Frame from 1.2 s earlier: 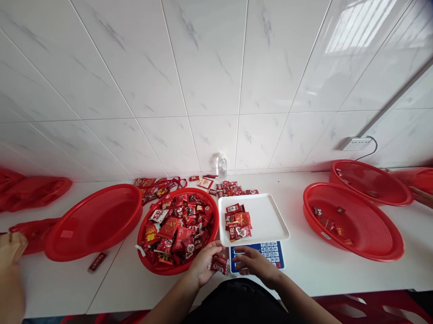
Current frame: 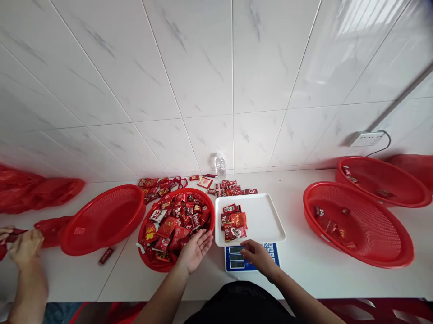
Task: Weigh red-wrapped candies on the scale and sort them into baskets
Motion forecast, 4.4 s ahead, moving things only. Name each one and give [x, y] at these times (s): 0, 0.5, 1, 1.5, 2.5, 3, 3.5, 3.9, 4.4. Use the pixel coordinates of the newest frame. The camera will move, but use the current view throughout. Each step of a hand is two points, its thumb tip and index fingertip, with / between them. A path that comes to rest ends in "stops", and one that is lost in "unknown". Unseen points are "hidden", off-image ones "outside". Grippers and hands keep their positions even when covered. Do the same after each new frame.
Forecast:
bunch of red candy packets: [235, 225] [235, 225] [233, 223] [243, 223] [209, 253] [211, 251] [210, 249] [222, 255] [195, 255]
left hand: [203, 232]/[206, 230] [235, 252]/[235, 247] [234, 253]/[233, 251] [234, 249]/[234, 247] [209, 241]/[209, 241] [211, 238]/[212, 238] [212, 238]/[213, 238] [216, 237]/[222, 235] [191, 243]/[204, 242]
right hand: [242, 250]/[240, 246] [244, 239]/[235, 230] [241, 224]/[240, 214] [247, 222]/[248, 217] [229, 230]/[224, 220] [227, 226]/[226, 219] [225, 230]/[226, 230] [217, 250]/[216, 241] [200, 233]/[199, 224]

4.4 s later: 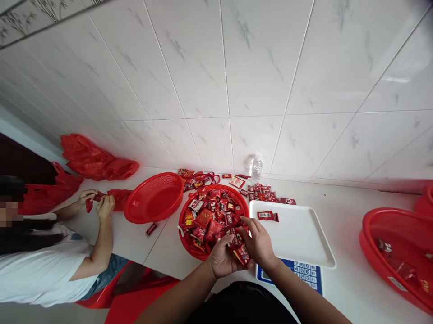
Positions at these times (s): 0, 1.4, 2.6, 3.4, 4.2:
bunch of red candy packets: [239, 248] [164, 191] stops
red and white wrapped candy: [268, 216] [268, 234] [271, 241] [269, 244] [263, 224]
left hand: [234, 235]/[246, 238] [240, 223]/[242, 216] [244, 210]/[248, 212] [219, 215]/[219, 207] [237, 213]/[237, 207]
right hand: [243, 228]/[240, 219] [275, 238]/[266, 229] [281, 230]/[269, 230] [277, 239]/[272, 232] [277, 243]/[272, 233]

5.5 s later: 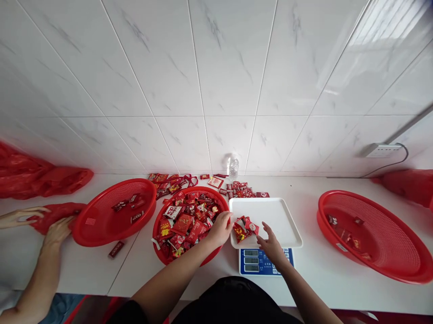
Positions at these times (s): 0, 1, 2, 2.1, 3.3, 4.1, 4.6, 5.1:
bunch of red and yellow candies: [244, 229] [244, 229] [244, 229] [244, 229] [244, 229] [246, 226] [317, 226] [349, 234]
left hand: [235, 224]/[235, 215] [207, 219]/[206, 220] [214, 230]/[217, 231] [214, 225]/[216, 226] [226, 233]/[229, 229] [227, 242]/[229, 240] stops
right hand: [258, 234]/[262, 222] [253, 249]/[249, 238] [253, 249]/[249, 239] [254, 249]/[249, 239] [259, 225]/[254, 218] [246, 228]/[245, 218] [320, 222]/[312, 220] unknown

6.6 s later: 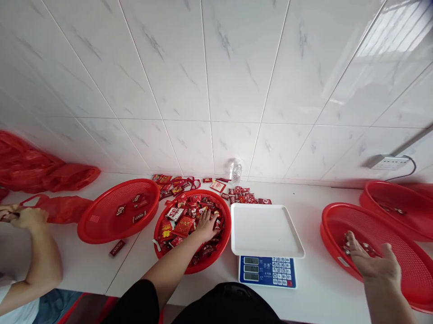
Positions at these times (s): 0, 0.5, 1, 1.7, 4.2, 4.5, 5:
pair of red candy packets: [336, 245] [386, 260] stops
handful of red candies: hidden hidden [208, 222] [236, 239] [245, 231] stops
dark red candy packet: hidden hidden hidden [258, 245] [248, 214] [246, 215] [247, 219]
left hand: [218, 231]/[218, 216] [215, 234]/[221, 231] [211, 222]/[206, 213] [239, 237]/[237, 230] [220, 208]/[222, 201] [220, 221]/[222, 215] [219, 225]/[223, 221]
right hand: [378, 243]/[371, 239] [279, 234]/[276, 228] [249, 244]/[245, 239] [257, 240]/[256, 236] [250, 228]/[247, 218] [246, 228]/[242, 217] [251, 244]/[247, 235]

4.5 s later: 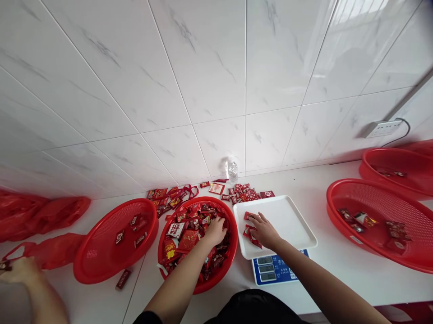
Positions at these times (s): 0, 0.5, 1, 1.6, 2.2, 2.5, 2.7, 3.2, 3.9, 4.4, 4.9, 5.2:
small red wrapped candies: hidden hidden hidden hidden hidden hidden [221, 217] [254, 255] [271, 230] [268, 232] stops
left hand: [225, 228]/[225, 220] [224, 232]/[228, 227] [215, 216]/[219, 208] [215, 217]/[217, 206] [219, 220]/[219, 208] [218, 221]/[223, 217] [216, 218]/[220, 216] [259, 259]/[258, 252] [248, 234]/[250, 214] [223, 225]/[222, 214] [223, 230]/[222, 229] [218, 227]/[220, 227]
right hand: [253, 230]/[247, 219] [261, 247]/[256, 237] [265, 254]/[259, 245] [268, 255]/[262, 246] [270, 254]/[263, 245] [269, 255]/[263, 247] [270, 255]/[264, 247] [257, 253]/[252, 242] [270, 233]/[268, 225] [274, 245]/[270, 238] [276, 253]/[270, 246] [274, 255]/[268, 248]

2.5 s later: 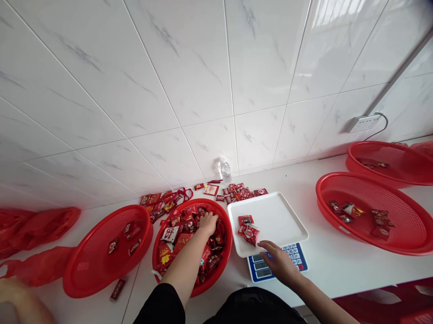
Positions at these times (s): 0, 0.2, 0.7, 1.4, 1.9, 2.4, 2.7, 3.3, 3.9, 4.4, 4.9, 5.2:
small red wrapped candies: hidden [214, 218] [244, 254] [262, 228] [258, 230] stops
small red wrapped candy: hidden hidden hidden hidden hidden [217, 226] [215, 222] [246, 229] [241, 227] [241, 227] hidden hidden
small red wrapped candy: hidden hidden hidden hidden hidden hidden hidden hidden hidden [214, 230] [240, 237] [241, 241]
left hand: [213, 223]/[218, 219] [211, 220]/[215, 217] [252, 258]/[252, 250] [242, 233]/[244, 213] [218, 226]/[217, 215] [218, 231]/[217, 230] [212, 229]/[215, 229] [246, 234]/[248, 232] [216, 242]/[217, 228] [214, 233]/[217, 226] [241, 243]/[242, 226] [239, 248]/[243, 232]
right hand: [263, 253]/[257, 245] [264, 252]/[258, 245] [250, 252]/[246, 241] [263, 231]/[261, 224] [268, 243]/[263, 236] [269, 250]/[264, 244] [267, 252]/[262, 245] [268, 250]/[263, 244] [265, 253]/[260, 247] stops

